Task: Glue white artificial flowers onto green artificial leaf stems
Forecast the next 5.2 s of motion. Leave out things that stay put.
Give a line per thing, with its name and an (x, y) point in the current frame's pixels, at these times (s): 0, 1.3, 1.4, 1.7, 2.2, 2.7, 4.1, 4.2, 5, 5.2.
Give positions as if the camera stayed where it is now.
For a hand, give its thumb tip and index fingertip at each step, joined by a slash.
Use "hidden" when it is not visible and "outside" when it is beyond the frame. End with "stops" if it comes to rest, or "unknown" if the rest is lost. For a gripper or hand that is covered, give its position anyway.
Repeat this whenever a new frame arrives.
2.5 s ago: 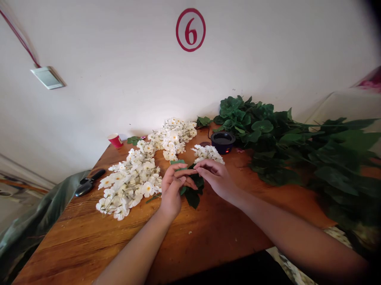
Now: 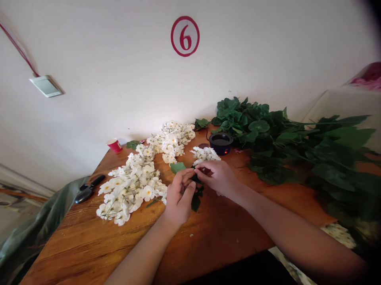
left hand: (194, 183)/(192, 172) (188, 177)/(186, 170) (185, 174)/(182, 170) (181, 170)/(174, 168) (182, 175)/(183, 172) (183, 177)/(186, 174) (186, 179)/(189, 175) stops
right hand: (197, 171)/(196, 172) (201, 165)/(198, 167) (200, 165)/(199, 169) (197, 238)/(198, 239) (199, 236)/(199, 238) (200, 184)/(199, 182) (204, 185)/(202, 187) (204, 185)/(202, 187) (204, 189)/(205, 191) (205, 189)/(205, 190)

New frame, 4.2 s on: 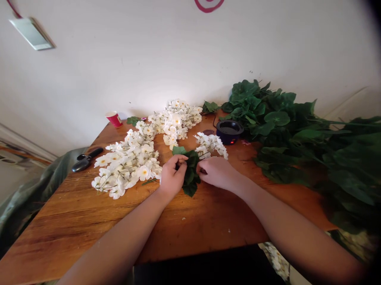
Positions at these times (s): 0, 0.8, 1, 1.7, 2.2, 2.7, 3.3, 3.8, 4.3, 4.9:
left hand: (185, 163)/(188, 160) (185, 163)/(188, 160) (185, 163)/(188, 160) (186, 164)/(188, 161) (187, 164)/(189, 161) (199, 171)/(199, 167) (191, 163)/(193, 160) (192, 165)/(195, 158) (189, 164)/(198, 155) (183, 166)/(193, 153)
right hand: (203, 173)/(200, 174) (202, 176)/(202, 178) (203, 177)/(203, 178) (201, 176)/(203, 180) (201, 156)/(208, 163) (197, 158)/(199, 162) (200, 152)/(204, 158) (194, 165)/(194, 168) (194, 161)/(198, 168) (191, 165)/(194, 176)

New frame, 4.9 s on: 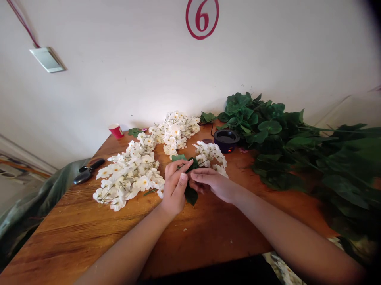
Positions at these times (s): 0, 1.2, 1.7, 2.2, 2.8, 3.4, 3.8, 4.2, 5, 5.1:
left hand: (184, 175)/(193, 162) (193, 175)/(194, 170) (190, 174)/(192, 173) (187, 172)/(188, 170) (185, 171)/(188, 172) (184, 169)/(186, 171) (188, 171)/(189, 171) (190, 172)/(192, 169) (193, 174)/(196, 172) (192, 173)/(196, 172)
right hand: (192, 175)/(194, 185) (195, 169)/(190, 170) (196, 167)/(190, 169) (194, 170)/(192, 176) (189, 186)/(188, 190) (194, 169)/(192, 171) (194, 169)/(192, 173) (194, 170)/(195, 175) (195, 174)/(196, 177) (196, 173)/(196, 177)

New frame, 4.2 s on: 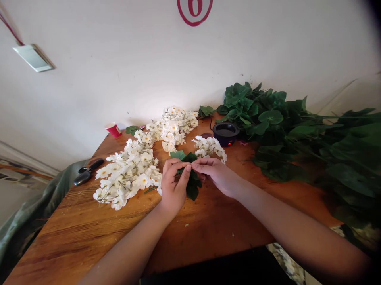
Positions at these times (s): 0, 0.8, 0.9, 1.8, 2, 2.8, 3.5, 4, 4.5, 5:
left hand: (189, 168)/(190, 165) (191, 170)/(195, 168) (191, 169)/(194, 168) (190, 169)/(192, 166) (191, 169)/(191, 166) (176, 166)/(182, 173) outside (216, 244)/(215, 257) (223, 252)/(223, 243) (190, 194)/(193, 183)
right hand: (192, 166)/(193, 171) (194, 170)/(195, 173) (194, 169)/(194, 173) (198, 155)/(194, 171) (200, 154)/(194, 173) (202, 150)/(191, 164) (233, 133)/(226, 142) (241, 132)/(235, 138) (233, 128)/(226, 138) (220, 177)/(215, 166)

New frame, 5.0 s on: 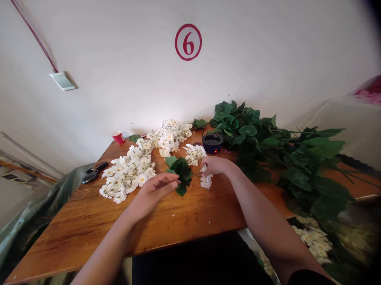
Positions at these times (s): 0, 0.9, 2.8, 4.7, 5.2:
artificial stem with green leaves and white flowers: (187, 169) (189, 167) (189, 169) (185, 165) (182, 160)
left hand: (174, 184)/(178, 178) (172, 174)/(170, 176) (167, 176)/(170, 177) (170, 179)/(169, 177) (172, 179)/(173, 177)
right hand: (205, 178)/(202, 170) (201, 165)/(198, 164) unknown

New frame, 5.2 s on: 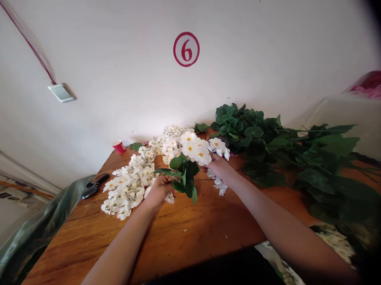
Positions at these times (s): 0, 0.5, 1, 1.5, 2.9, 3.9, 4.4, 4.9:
artificial stem with green leaves and white flowers: (190, 167) (191, 169) (190, 171) (190, 170) (192, 168) (192, 180) stops
left hand: (181, 189)/(182, 186) (180, 191)/(183, 186) (179, 192)/(180, 187) (177, 192)/(178, 188) (179, 183)/(175, 184) (172, 179)/(171, 164) (181, 184)/(183, 185) (179, 184)/(180, 187)
right hand: (198, 163)/(198, 161) (198, 163)/(194, 160) (197, 163)/(195, 160) (199, 161)/(197, 161) (203, 158)/(198, 160) (197, 167)/(193, 170) stops

